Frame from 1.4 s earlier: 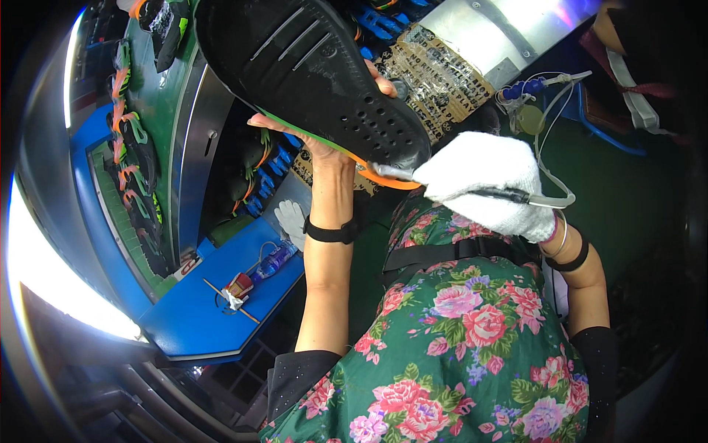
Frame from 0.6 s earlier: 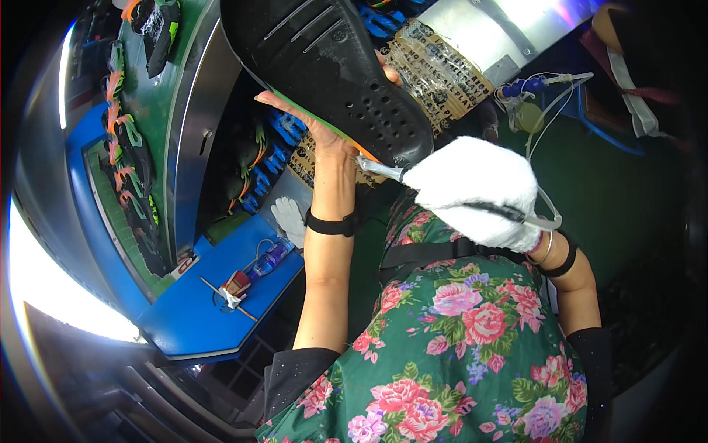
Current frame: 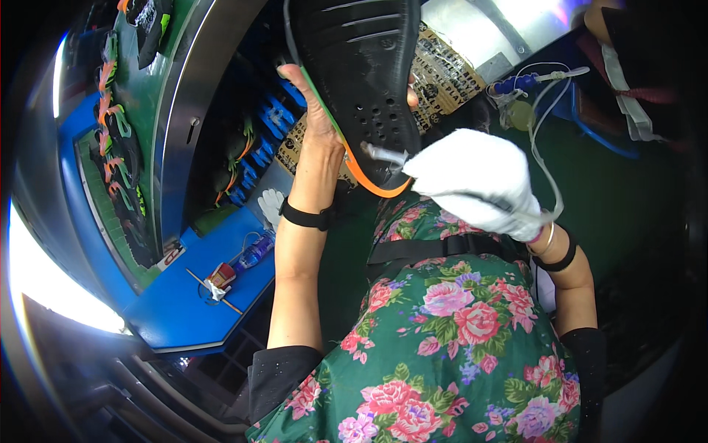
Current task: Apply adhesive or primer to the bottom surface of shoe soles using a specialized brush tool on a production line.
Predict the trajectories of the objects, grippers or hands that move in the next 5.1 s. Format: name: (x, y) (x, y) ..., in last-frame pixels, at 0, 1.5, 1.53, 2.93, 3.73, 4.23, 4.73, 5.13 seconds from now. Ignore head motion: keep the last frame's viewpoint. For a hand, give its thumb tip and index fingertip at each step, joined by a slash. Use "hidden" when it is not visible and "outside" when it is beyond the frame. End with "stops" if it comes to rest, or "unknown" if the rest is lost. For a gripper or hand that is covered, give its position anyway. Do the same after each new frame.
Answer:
glue brush with feed tube: (396, 158) (431, 115) (428, 114) (351, 55) (387, 55) (382, 119) (409, 108) (419, 130)
black shoe sole with orange heel: (360, 78) (404, 81) (399, 81) (386, 72) (343, 49) (340, 33) (347, 37) (383, 32)
left hand: (255, 81)/(378, 30) (373, 95)/(406, 86) (362, 97)/(401, 86) (346, 102)/(412, 68) (308, 77)/(385, 22) (289, 70)/(380, 1) (295, 66)/(380, 9) (306, 57)/(417, 18)
right hand: (434, 201)/(419, 192) (458, 148)/(448, 140) (457, 151)/(448, 143) (425, 102)/(402, 79) (437, 111)/(420, 91) (423, 166)/(400, 153) (454, 146)/(441, 134) (458, 177)/(440, 167)

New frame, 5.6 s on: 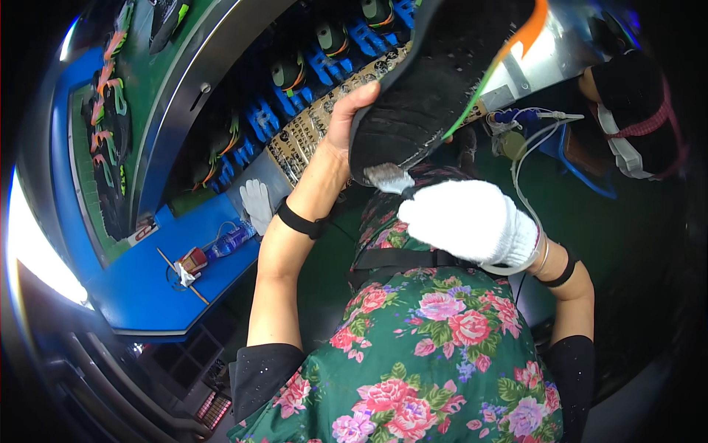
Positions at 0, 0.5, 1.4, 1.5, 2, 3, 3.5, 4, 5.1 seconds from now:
glue brush with feed tube: (403, 185) (399, 179) (431, 169) (491, 133) (445, 113) (473, 115) (495, 89) (436, 73) (429, 24)
black shoe sole with orange heel: (442, 78) (443, 74) (395, 62) (347, 37) outside outside stops
black shoe sole with orange heel: hidden hidden hidden hidden hidden hidden (352, 106) (437, 138) (445, 88)
left hand: (357, 76)/(420, 77) (365, 74)/(415, 71) (337, 78)/(421, 67) (265, 117)/(385, 35) outside outside (247, 50)/(265, 43) (356, 123)/(443, 129) (369, 84)/(430, 76)
right hand: (431, 235)/(413, 223) (439, 212)/(431, 206) (477, 183)/(476, 172) (527, 153)/(535, 149) (469, 122)/(462, 107) (495, 121)/(490, 109) (522, 113)/(520, 90) (469, 89)/(463, 65) (466, 80)/(449, 60)

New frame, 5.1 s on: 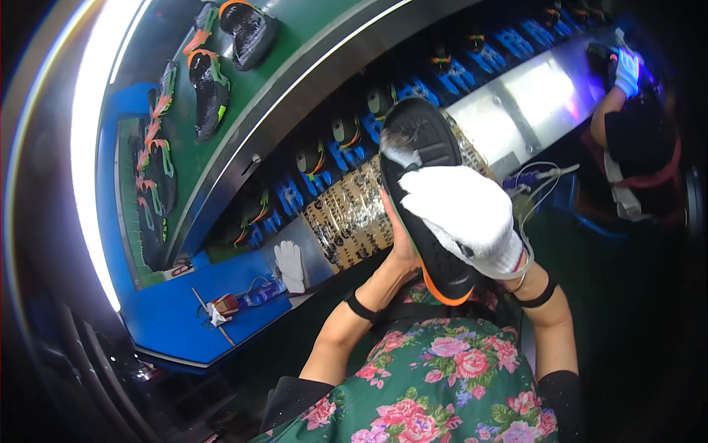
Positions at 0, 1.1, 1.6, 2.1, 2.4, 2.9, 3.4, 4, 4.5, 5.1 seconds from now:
glue brush with feed tube: (409, 162) (419, 166) (411, 188) (438, 196) (438, 187) (426, 186) (443, 173) (435, 188) (447, 184) (453, 184)
black shoe sole with orange heel: (426, 205) hidden hidden (441, 198) (451, 199) (444, 180) (441, 180) (433, 179) stops
right hand: (436, 205)/(422, 193) (430, 219)/(419, 200) (431, 234)/(422, 212) (463, 227)/(460, 206) (472, 207)/(466, 194) (455, 241)/(450, 212) (458, 229)/(447, 206) (455, 249)/(441, 228) (463, 237)/(454, 218) (475, 233)/(468, 216)

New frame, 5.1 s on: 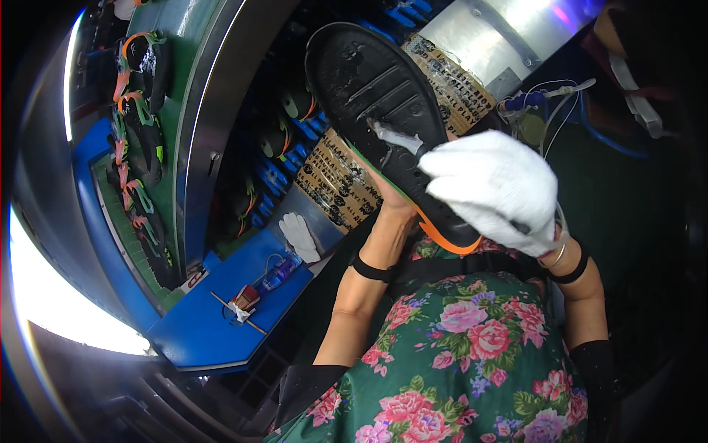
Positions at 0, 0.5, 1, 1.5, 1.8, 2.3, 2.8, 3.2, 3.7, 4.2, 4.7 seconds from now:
glue brush with feed tube: (410, 144) (401, 194) (416, 180) (417, 198) (426, 194) (433, 183) (436, 176) (437, 196) (433, 175) (428, 208) (438, 119)
black shoe sole with orange heel: (393, 133) (364, 120) (342, 121) (334, 114) (329, 111) (330, 94) (341, 92) (352, 89) (403, 107) (435, 113) (420, 121)
left hand: (349, 153)/(405, 117) (329, 149)/(416, 120) (282, 164)/(385, 101) (283, 169)/(388, 107) (277, 170)/(383, 100) (271, 158)/(381, 86) (275, 150)/(390, 81) (277, 148)/(399, 86) (307, 96)/(419, 67) (372, 77)/(440, 92) (416, 123)/(443, 113)
right hand: (452, 201)/(436, 184) (446, 233)/(431, 225) (457, 219)/(445, 210) (458, 230)/(453, 224) (463, 217)/(459, 211) (471, 220)/(465, 211) (477, 218)/(468, 211) (471, 213)/(474, 203) (468, 210)/(453, 204) (469, 230)/(450, 234) (473, 134)/(459, 123)

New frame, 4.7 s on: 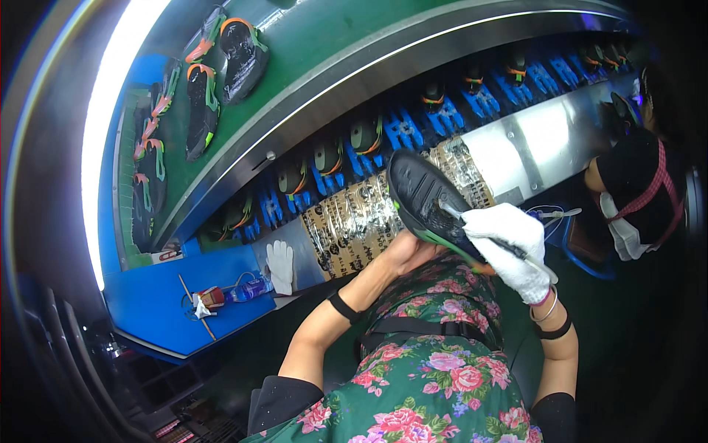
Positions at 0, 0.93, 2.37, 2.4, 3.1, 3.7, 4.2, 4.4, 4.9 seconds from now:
glue brush with feed tube: (458, 216) (463, 153) (417, 198) (413, 204) (409, 242) (421, 255) (416, 270) (420, 269) (406, 269)
black shoe sole with orange heel: (437, 210) (443, 202) (408, 167) (405, 167) (391, 157) (400, 159) (440, 185) (457, 189) (450, 175)
left hand: (433, 212)/(458, 211) (413, 205)/(464, 202) (374, 177)/(446, 160) (377, 176)/(450, 161) (352, 164)/(428, 135) (349, 165)/(442, 148) (392, 163)/(455, 169) (396, 172)/(441, 173) (400, 164)/(438, 166)
right hand: (480, 237)/(473, 225) (472, 224)/(458, 196) (430, 252)/(421, 235) (426, 256)/(415, 239) (425, 285)/(414, 275) (438, 291)/(428, 285) (429, 310)/(420, 298) (445, 307)/(431, 299) (437, 299)/(427, 295)

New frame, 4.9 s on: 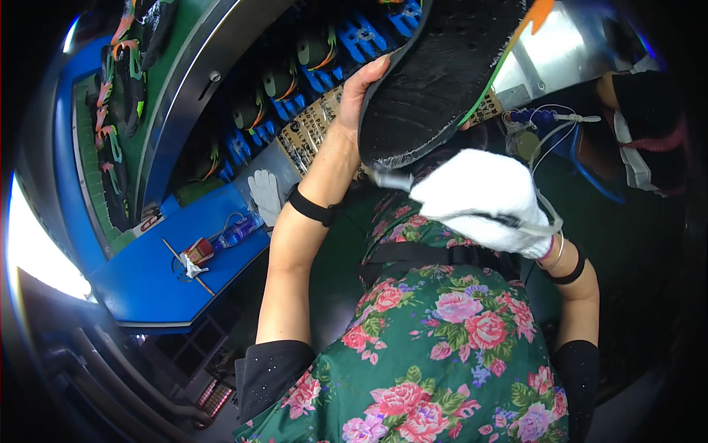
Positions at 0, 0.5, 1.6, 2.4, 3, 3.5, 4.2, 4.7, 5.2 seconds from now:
glue brush with feed tube: (403, 182) (451, 87) (454, 133) (480, 114) (426, 120) (385, 110) (367, 100) (395, 66) (378, 115)
black shoe sole with orange heel: (442, 69) (432, 82) outside stops
black shoe sole with orange heel: hidden hidden hidden hidden (381, 169) (394, 147) (403, 127) hidden hidden
left hand: (379, 58)/(427, 59) (385, 85)/(444, 86) (165, 37)/outside outside (330, 78)/(355, 78) (330, 130)/(422, 124) (339, 127)/(407, 96) unknown
right hand: (447, 217)/(435, 213) (484, 114)/(477, 102) (479, 139)/(474, 122) (498, 133)/(499, 112) (467, 140)/(463, 109) (423, 140)/(417, 121) (418, 168)/(393, 138) (428, 142)/(414, 112) (404, 173)/(384, 153)

